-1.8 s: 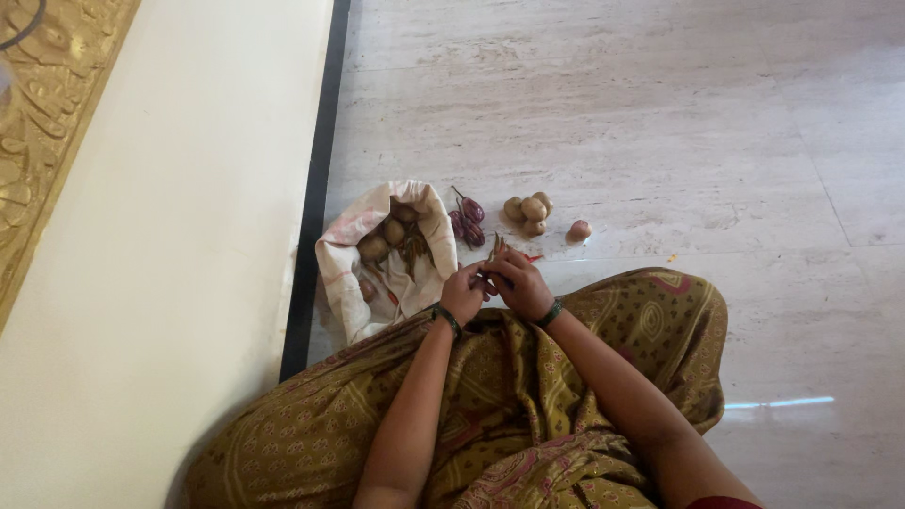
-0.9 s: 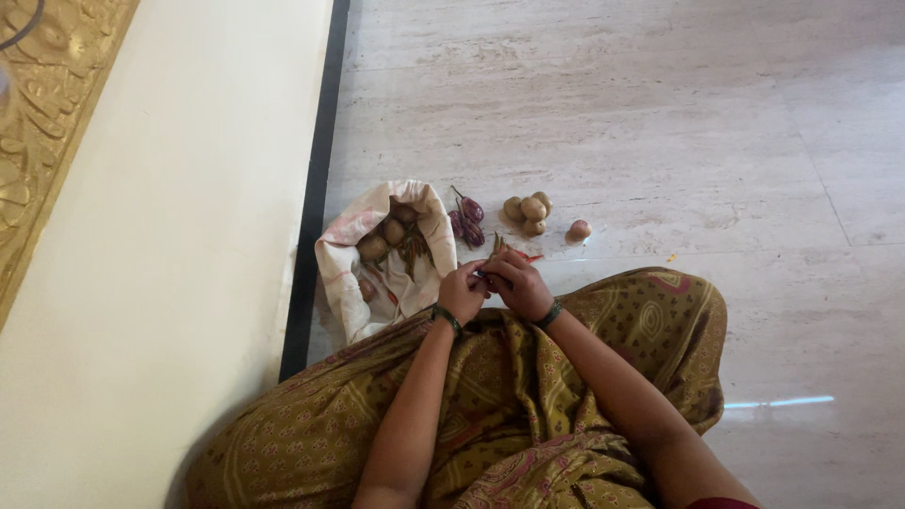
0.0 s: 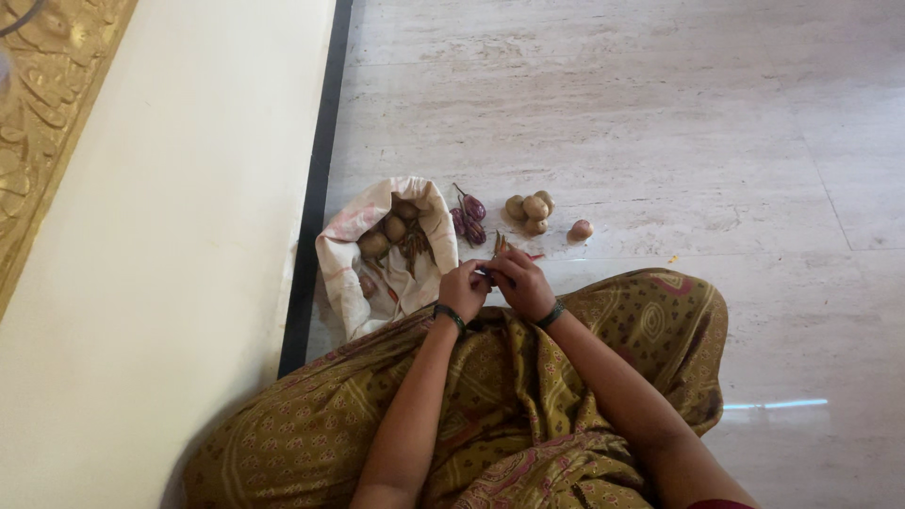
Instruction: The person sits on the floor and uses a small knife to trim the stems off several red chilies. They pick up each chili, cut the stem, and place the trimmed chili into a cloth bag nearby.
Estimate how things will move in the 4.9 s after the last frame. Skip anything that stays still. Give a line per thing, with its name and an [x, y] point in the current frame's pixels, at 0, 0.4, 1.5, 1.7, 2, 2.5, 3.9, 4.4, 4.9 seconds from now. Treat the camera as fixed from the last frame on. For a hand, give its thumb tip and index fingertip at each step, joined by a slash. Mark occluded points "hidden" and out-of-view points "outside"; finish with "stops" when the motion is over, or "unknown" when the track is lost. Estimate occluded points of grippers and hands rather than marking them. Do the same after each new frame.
small dark blue knife: [499, 274] [520, 261] [514, 274] [508, 278] [514, 274] [526, 265] [500, 270] [504, 267] [507, 266]
right hand: [495, 270]/[490, 263] [519, 250]/[517, 245] [505, 264]/[503, 257] [498, 271]/[495, 263] [506, 264]/[503, 256] [525, 250]/[519, 245] [496, 270]/[494, 262] [499, 265]/[498, 257] [503, 265]/[501, 255]

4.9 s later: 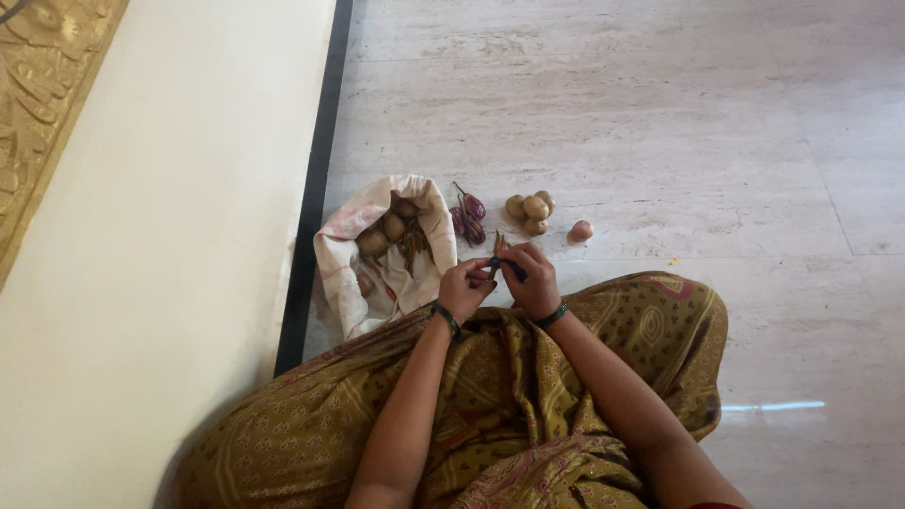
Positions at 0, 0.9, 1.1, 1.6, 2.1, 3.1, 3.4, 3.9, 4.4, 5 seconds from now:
small dark blue knife: [508, 264] [506, 265] [495, 279] [498, 273] [506, 262] [508, 261] [503, 266] [511, 260] [515, 256] [502, 266]
right hand: [504, 263]/[502, 253] [502, 263]/[500, 254] [488, 280]/[483, 270] [491, 272]/[489, 265] [500, 260]/[500, 251] [503, 258]/[502, 249] [498, 263]/[495, 254] [505, 257]/[504, 248] [509, 254]/[506, 245] [499, 264]/[496, 255]

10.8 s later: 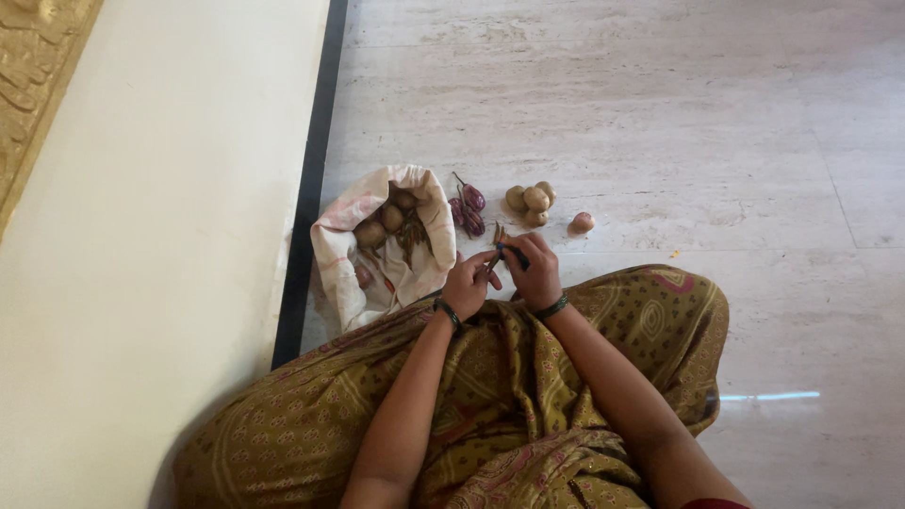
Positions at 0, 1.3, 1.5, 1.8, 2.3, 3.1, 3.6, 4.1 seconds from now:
small dark blue knife: [513, 253] [512, 258] [498, 271] [528, 256] [513, 282] [515, 280] [520, 278] [512, 281]
left hand: [485, 272]/[496, 254] [484, 277]/[495, 262] [482, 272]/[493, 257] [488, 275]/[495, 269] [491, 274]/[491, 282] [488, 271]/[487, 288] stops
right hand: [507, 250]/[506, 241] [504, 255]/[505, 247] [494, 271]/[492, 263] [526, 247]/[524, 239] [499, 272]/[495, 267] [498, 278]/[497, 271] [502, 277]/[499, 269] [498, 286]/[493, 277]

